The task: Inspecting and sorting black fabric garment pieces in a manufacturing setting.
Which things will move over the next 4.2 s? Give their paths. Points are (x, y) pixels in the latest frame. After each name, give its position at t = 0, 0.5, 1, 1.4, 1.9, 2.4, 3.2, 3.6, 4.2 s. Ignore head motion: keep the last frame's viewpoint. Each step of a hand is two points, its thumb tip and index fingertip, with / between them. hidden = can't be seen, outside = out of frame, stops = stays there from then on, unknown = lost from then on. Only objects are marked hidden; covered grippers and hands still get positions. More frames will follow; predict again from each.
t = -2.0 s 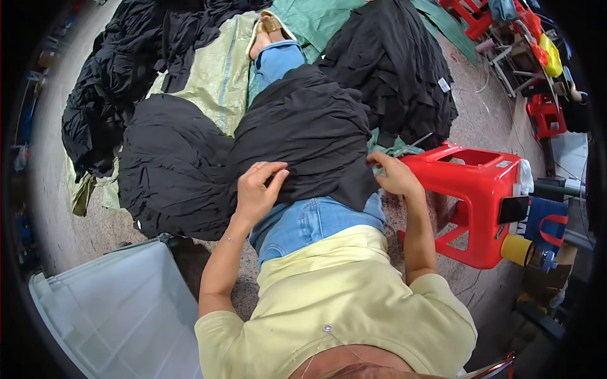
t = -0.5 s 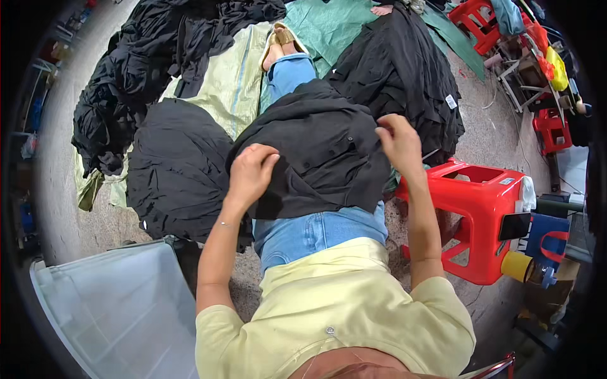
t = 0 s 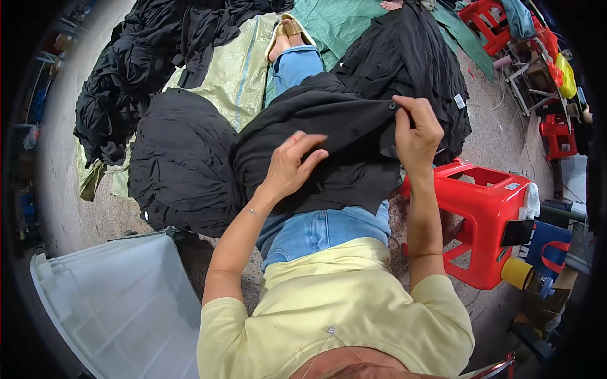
black buttoned garment: (318, 144) (316, 148) (310, 154) (309, 156) stops
left hand: (323, 151)/(320, 140) (305, 155)/(305, 161) (311, 159)/(311, 165) (315, 168)/(311, 169) (311, 176)/(312, 180) (310, 183)/(312, 189) (311, 189)/(309, 193) (309, 196)/(310, 193) (294, 188)/(295, 197)
right hand: (399, 108)/(396, 99) (313, 178)/(322, 171) (320, 201)/(326, 188) (321, 197)/(324, 187) (323, 194)/(324, 184) (322, 194)/(322, 185) (321, 198)/(321, 190) (321, 196)/(323, 188) (314, 203)/(319, 198)

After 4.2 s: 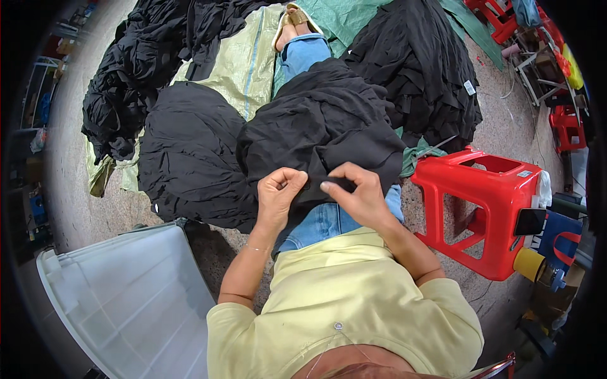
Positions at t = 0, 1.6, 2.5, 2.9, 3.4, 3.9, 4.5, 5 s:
left hand: (303, 173)/(304, 182) (319, 178)/(319, 186) (317, 188)/(317, 186) (311, 182)/(313, 180) (317, 163)/(321, 167) (320, 167)/(322, 170) (319, 175)/(316, 180) (319, 184)/(314, 193)
right hand: (324, 188)/(328, 182) (332, 189)/(333, 181) (325, 186)/(325, 181) (324, 180)/(322, 180) (315, 211)/(316, 201) (334, 186)/(335, 177) (329, 211)/(327, 203) (329, 197)/(328, 188)

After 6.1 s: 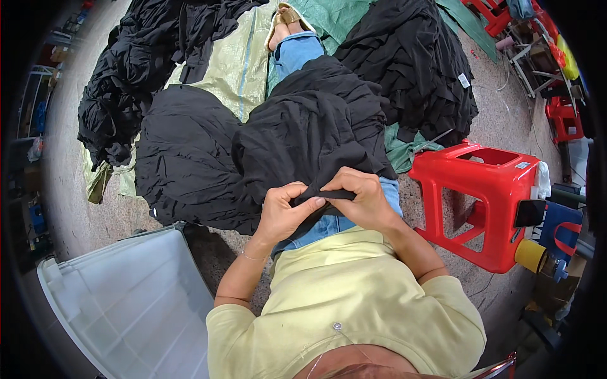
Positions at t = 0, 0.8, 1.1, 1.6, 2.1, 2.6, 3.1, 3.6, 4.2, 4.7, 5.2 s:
black buttoned garment: (302, 152) (302, 151) (302, 151) (302, 151) (302, 150) (393, 184) (171, 102) (195, 153) stops
black buttoned garment: hidden hidden hidden hidden hidden (301, 113) (301, 113) (301, 113) (301, 113) (333, 118) (391, 71)
left hand: (323, 200)/(319, 199) (314, 190)/(317, 191) (318, 197)/(317, 197) (314, 194)/(313, 193) (311, 180)/(310, 185) (357, 238)/(357, 158) (57, 126)/(43, 111) (233, 143)/(230, 136) (303, 159)/(302, 153) (303, 150)/(296, 133) (326, 144)/(296, 106)
right hand: (328, 196)/(328, 189) (328, 198)/(325, 190) (328, 198)/(325, 189) (326, 195)/(326, 188) (320, 188)/(321, 169) (384, 213)/(369, 189) (442, 96)/(441, 57) (369, 140)/(367, 107) (392, 134)/(388, 116) (386, 119)/(391, 100) (459, 91)/(463, 86)

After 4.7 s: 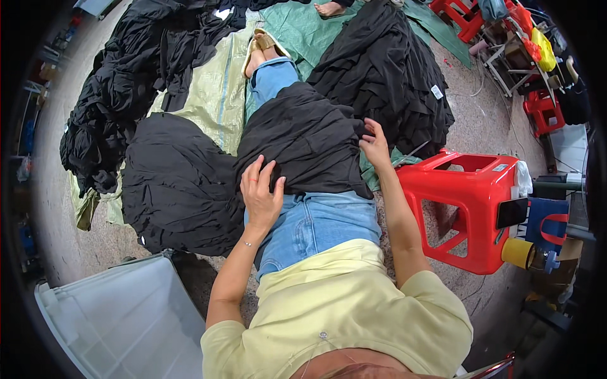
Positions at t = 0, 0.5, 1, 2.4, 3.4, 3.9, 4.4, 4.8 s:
black buttoned garment: (303, 147) (310, 138) (329, 206) (291, 164) (287, 169) stops
left hand: (279, 178)/(271, 162) (301, 171)/(269, 137) (200, 225)/(199, 191) (290, 149)/(293, 149) (292, 194)/(293, 193) (296, 199)/(294, 198) (289, 193)/(291, 199) (307, 192)/(303, 201)
right hand: (359, 139)/(363, 120) (425, 108)/(428, 102) (521, 121)/(527, 113) (307, 171)/(313, 165) (306, 194)/(303, 188) (301, 192)/(301, 191) (298, 193)/(298, 194) (288, 226)/(292, 219)

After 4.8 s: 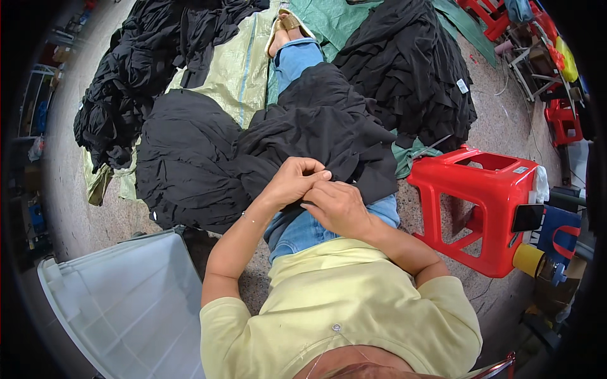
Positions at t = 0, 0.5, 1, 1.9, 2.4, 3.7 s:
left hand: (329, 173)/(324, 182) (326, 158)/(325, 165) (319, 174)/(320, 174) (316, 177)/(314, 185) (321, 193)/(317, 192) (333, 178)/(324, 173)
right hand: (307, 207)/(312, 199) (312, 202)/(317, 193) (330, 188)/(331, 181) (329, 191)/(330, 185) (330, 190)/(329, 185) (317, 211)/(318, 204)

